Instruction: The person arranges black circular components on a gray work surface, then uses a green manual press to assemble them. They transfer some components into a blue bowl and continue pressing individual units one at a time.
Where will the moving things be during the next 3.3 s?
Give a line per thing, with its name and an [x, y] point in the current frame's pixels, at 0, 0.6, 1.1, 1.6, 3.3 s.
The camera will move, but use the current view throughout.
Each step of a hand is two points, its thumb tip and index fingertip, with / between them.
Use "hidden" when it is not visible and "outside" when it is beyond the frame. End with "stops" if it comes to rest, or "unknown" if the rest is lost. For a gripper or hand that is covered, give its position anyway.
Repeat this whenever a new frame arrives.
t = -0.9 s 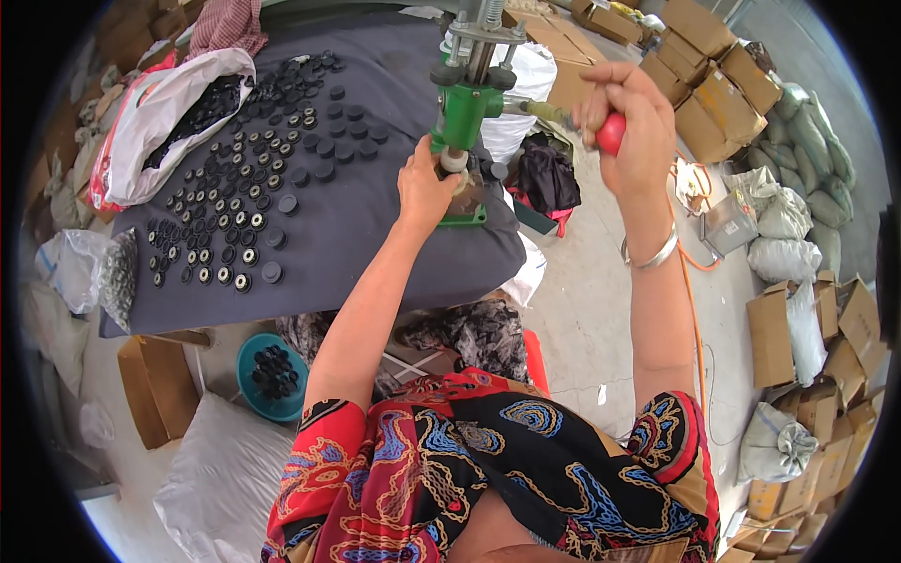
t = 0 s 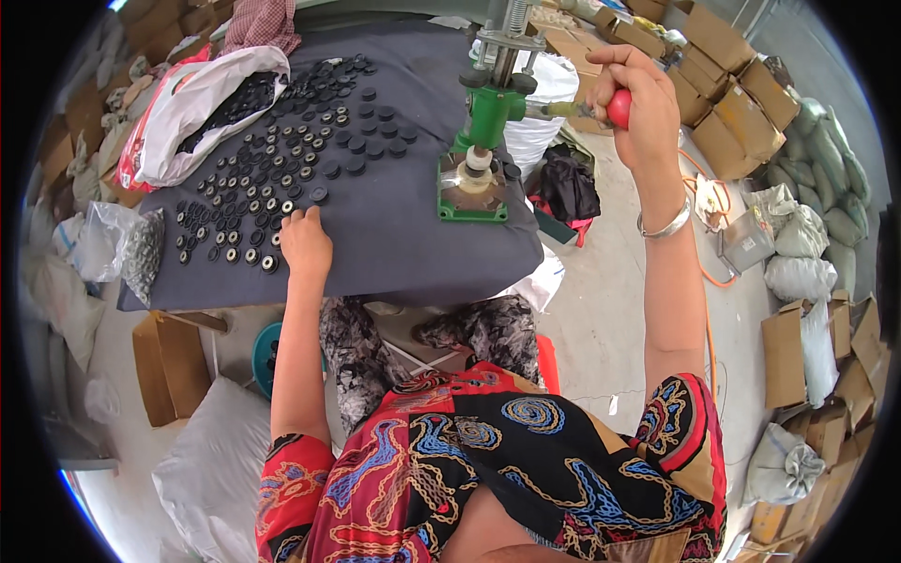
press lever with red ball knob: [618, 108] [620, 105] [623, 60] [622, 99] [622, 83]
black round cap: [389, 192] [456, 173] hidden hidden hidden
left hand: [317, 228]/[312, 210] [457, 186]/[449, 144] [467, 177]/[460, 137] [483, 178]/[456, 137] [414, 172]/[408, 151]
right hand: [618, 70]/[589, 59] [620, 69]/[593, 59] [617, 32]/[596, 24] [619, 64]/[592, 52] [608, 52]/[585, 39]

